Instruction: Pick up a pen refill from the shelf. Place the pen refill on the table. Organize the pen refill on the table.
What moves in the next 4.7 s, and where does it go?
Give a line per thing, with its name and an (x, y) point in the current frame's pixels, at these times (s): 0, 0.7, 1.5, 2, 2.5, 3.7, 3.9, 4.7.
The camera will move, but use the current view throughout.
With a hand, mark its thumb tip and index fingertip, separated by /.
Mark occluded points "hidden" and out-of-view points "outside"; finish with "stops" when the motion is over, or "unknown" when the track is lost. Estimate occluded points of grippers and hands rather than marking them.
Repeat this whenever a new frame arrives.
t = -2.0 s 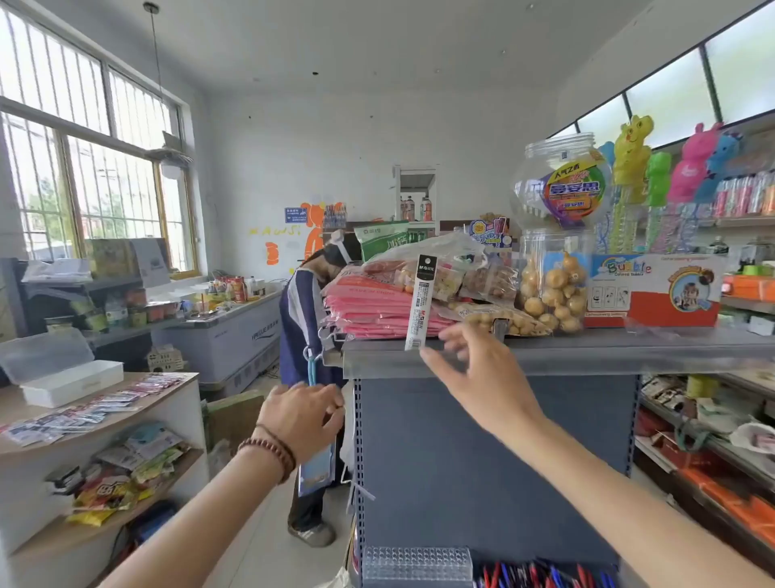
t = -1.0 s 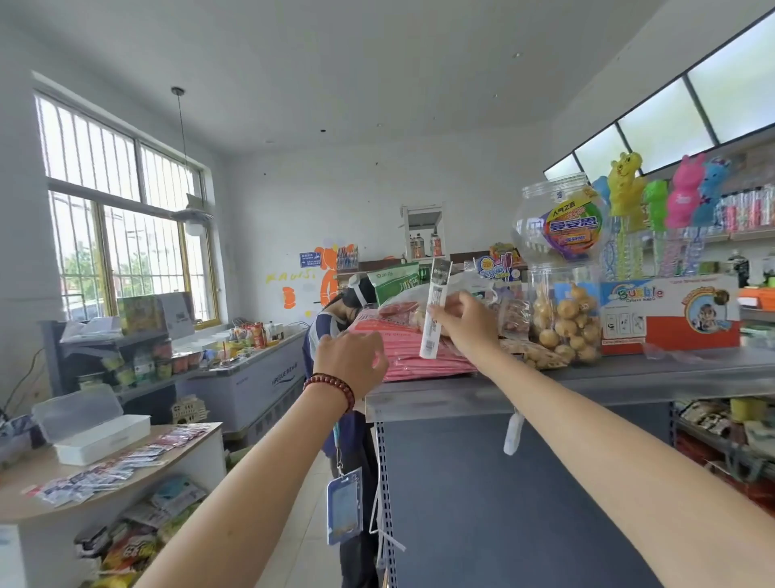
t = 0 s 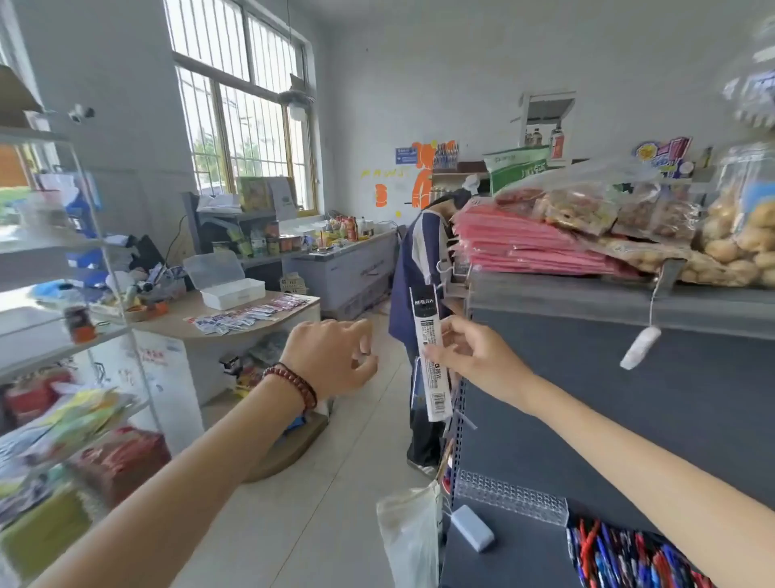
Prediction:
black-topped white pen refill packet: (431, 354) outside (291, 543) (234, 458) (248, 397) (270, 310) (266, 305) (265, 298)
left hand: (378, 349)/(367, 344) outside outside (152, 506)/(158, 510) (186, 425)/(188, 431) (235, 319)/(236, 320) (238, 314)/(239, 315) (247, 305)/(246, 307)
right hand: (422, 349)/(424, 344) outside (290, 545)/(289, 548) (234, 467)/(234, 453) (248, 401)/(250, 396) (270, 314)/(269, 310) (265, 306)/(265, 305) (262, 297)/(263, 298)

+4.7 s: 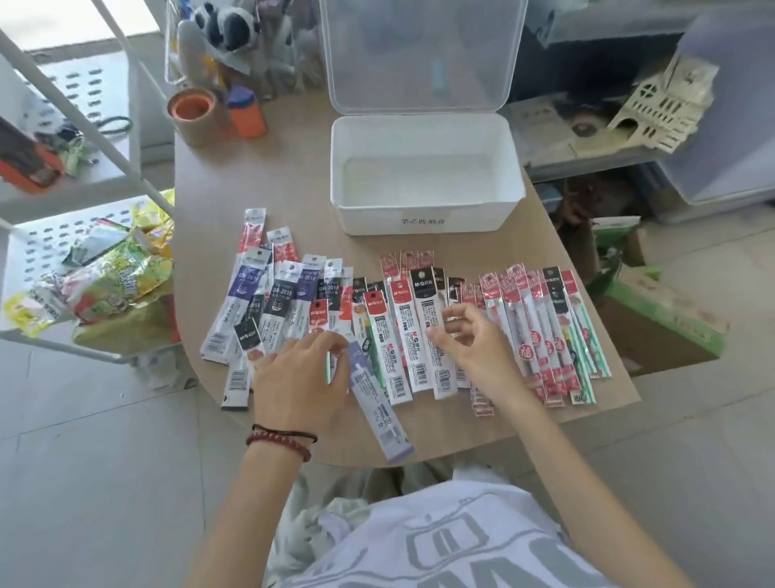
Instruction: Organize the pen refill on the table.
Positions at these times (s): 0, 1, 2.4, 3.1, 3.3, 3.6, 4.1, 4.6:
black-topped white pen refill packet: (432, 332) (401, 330) hidden (409, 331) (414, 325) stops
pile of pen refill packets: (418, 333) (418, 333) (419, 331) (419, 335) (420, 331) (422, 333) (440, 331) (440, 331)
left hand: (345, 351)/(344, 346) (318, 372)/(311, 355) (376, 329)/(340, 297) (350, 360)/(309, 319) (357, 335)/(319, 302) (376, 325)/(301, 292) (367, 316)/(324, 297) (338, 308)/(326, 316)
right hand: (426, 327)/(436, 312) (391, 327)/(400, 306) (454, 330)/(498, 283) (390, 341)/(425, 271) (401, 319)/(421, 274) (422, 314)/(430, 286) (424, 308)/(426, 284) (423, 303)/(423, 280)

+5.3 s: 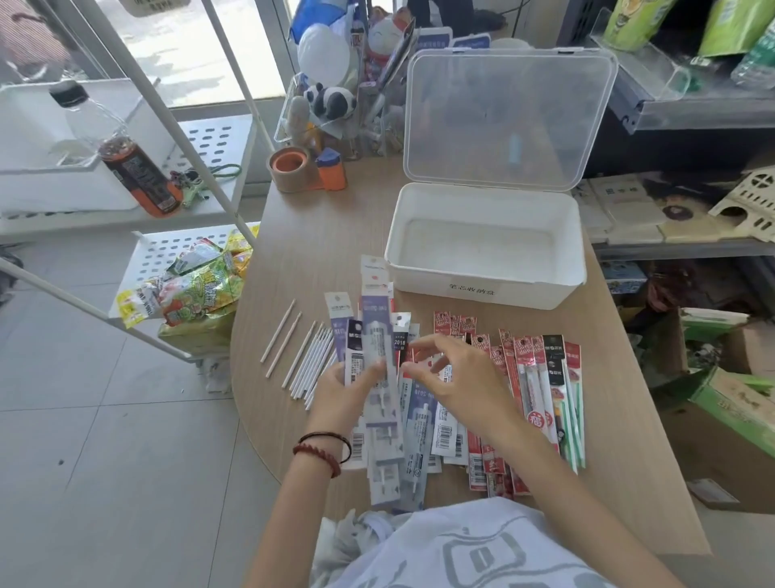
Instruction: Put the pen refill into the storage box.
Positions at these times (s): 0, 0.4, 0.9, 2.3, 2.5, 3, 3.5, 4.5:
purple pen refill packet: (379, 358) (405, 395) (413, 385) (415, 246) (417, 253) (417, 258) stops
grey-blue pen refill packet: hidden hidden (391, 410) (362, 264) (366, 272) (377, 270) (367, 259) (411, 223)
pink pen refill packet: hidden hidden hidden (367, 207) (368, 210) (384, 207) (370, 196) (361, 212)
grey-blue pen refill packet: hidden hidden (378, 410) (348, 260) (351, 263) (362, 264) (351, 254) (358, 266)
black-topped white pen refill packet: (355, 382) (376, 408) (367, 404) (336, 255) (338, 259) (350, 261) (339, 252) (340, 264)
left hand: (389, 356)/(387, 361) (415, 413)/(406, 409) (412, 410)/(408, 398) (368, 246)/(368, 255) (371, 249)/(369, 260) (384, 248)/(381, 257) (375, 237)/(373, 247) (359, 235)/(370, 256)
right hand: (401, 365)/(408, 344) (402, 390)/(409, 369) (409, 383)/(417, 373) (414, 243)/(428, 231) (412, 251)/(420, 242) (410, 261)/(415, 246) (403, 235)/(406, 232) (415, 227)/(425, 213)

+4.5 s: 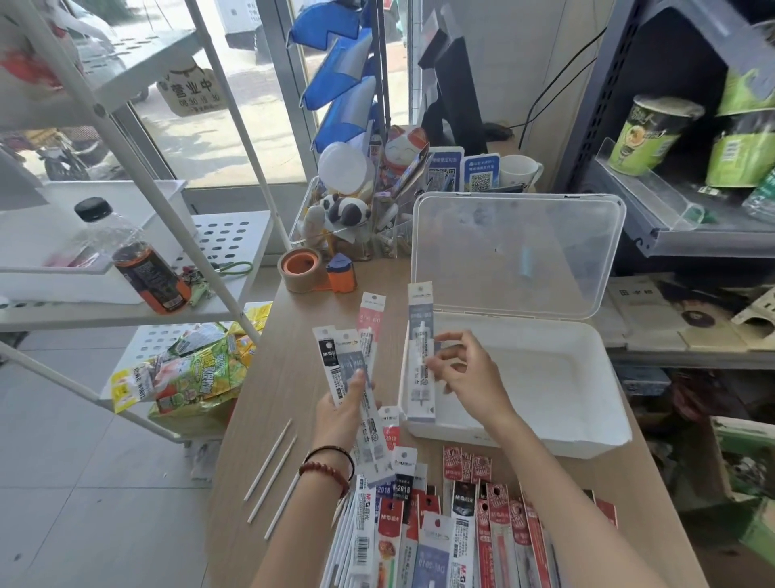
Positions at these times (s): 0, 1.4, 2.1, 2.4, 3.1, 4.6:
grey-blue pen refill packet: (420, 352) (418, 378) hidden hidden hidden hidden
pink pen refill packet: (368, 339) (381, 349) (428, 350) (423, 375) (424, 377) hidden
grey-blue pen refill packet: (361, 400) (372, 412) (372, 409) (367, 411) (380, 402) (423, 375)
purple pen refill packet: hidden (344, 391) (348, 389) (338, 390) (346, 387) (368, 366)
black-topped white pen refill packet: (341, 398) (353, 403) (354, 404) (345, 406) (353, 402) (367, 389)
left hand: (364, 366)/(375, 386) (382, 379)/(382, 384) (378, 376)/(379, 381) (371, 379)/(370, 384) (383, 373)/(380, 377) (370, 364)/(369, 363)
right hand: (425, 357)/(435, 341) (405, 366)/(403, 360) (433, 356)/(439, 339) (425, 380)/(424, 358) (413, 365)/(416, 363) (418, 378)/(421, 349)

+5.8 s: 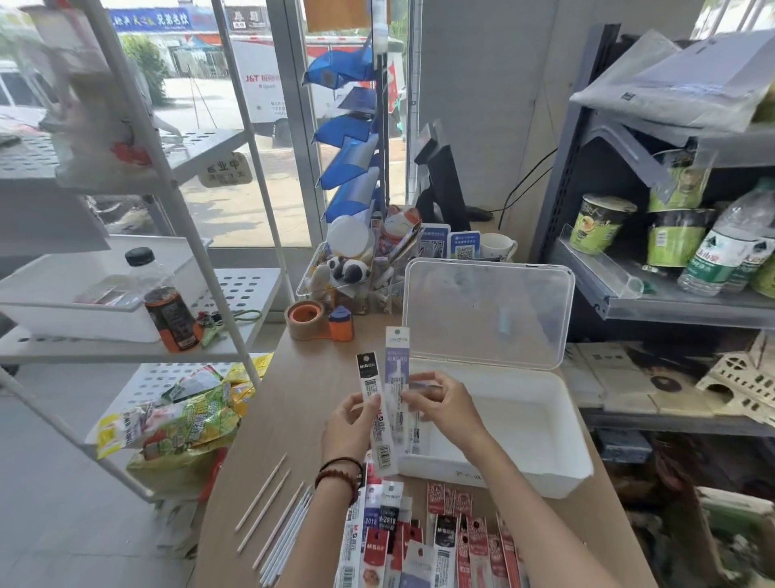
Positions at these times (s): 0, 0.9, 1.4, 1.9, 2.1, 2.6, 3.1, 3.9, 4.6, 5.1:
purple pen refill packet: (397, 386) (412, 412) stops
black-topped white pen refill packet: (377, 413) (359, 423) (369, 420) (409, 425) (431, 423) (446, 420) (457, 410) (457, 424) stops
left hand: (379, 394)/(379, 398) (367, 418)/(357, 409) (377, 412)/(367, 404) (418, 415)/(404, 406) (438, 417)/(425, 407) (442, 416)/(438, 411) (402, 420)/(404, 415) (372, 458)/(367, 448) (371, 539)/(352, 502) (416, 585)/(375, 521)
right hand: (402, 390)/(408, 379) (409, 416)/(412, 399) (404, 417)/(410, 401) (416, 418)/(421, 399) (436, 426)/(444, 400) (443, 428)/(455, 413) (458, 414)/(463, 398) (468, 432)/(464, 418) (444, 560)/(446, 533) (455, 577)/(460, 546)

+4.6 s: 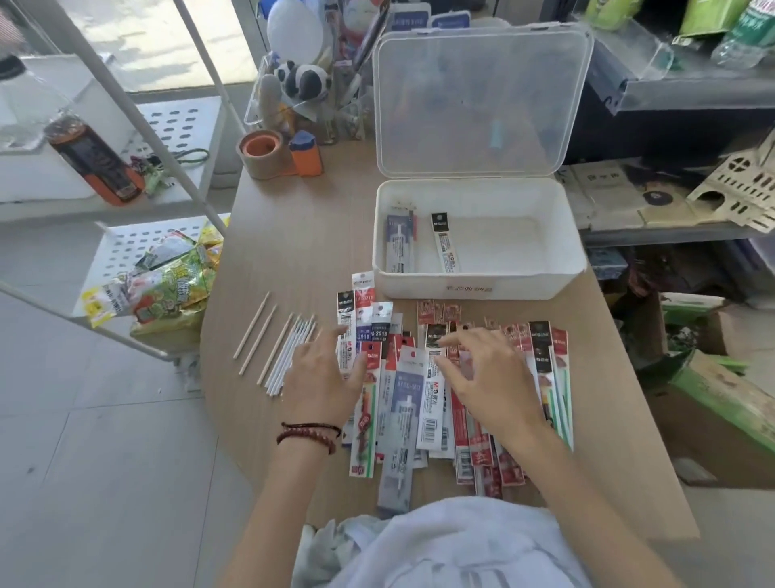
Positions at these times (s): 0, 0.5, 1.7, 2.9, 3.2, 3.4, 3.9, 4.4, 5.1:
bunch of pink and blue pen refill packets: (369, 358) (378, 357) (373, 357) (364, 347) (392, 310) (399, 276) (401, 236) stops
black-topped white pen refill packet: (345, 333) hidden hidden (395, 329) (428, 289) (448, 261) (452, 229) (454, 246) (455, 240)
left hand: (365, 348)/(343, 322) (410, 377)/(368, 335) (391, 374)/(365, 347) (376, 329)/(381, 330) (404, 284)/(405, 283) (409, 251)/(409, 252) (412, 211)/(407, 214) (412, 211)/(408, 215) (415, 206)/(409, 208)
right hand: (435, 355)/(436, 336) (447, 367)/(451, 345) (442, 371)/(445, 346) (388, 332)/(399, 320) (424, 292)/(432, 290) (448, 253)/(453, 248) (450, 227)/(459, 223) (454, 248)/(465, 246) (427, 217)/(434, 215)

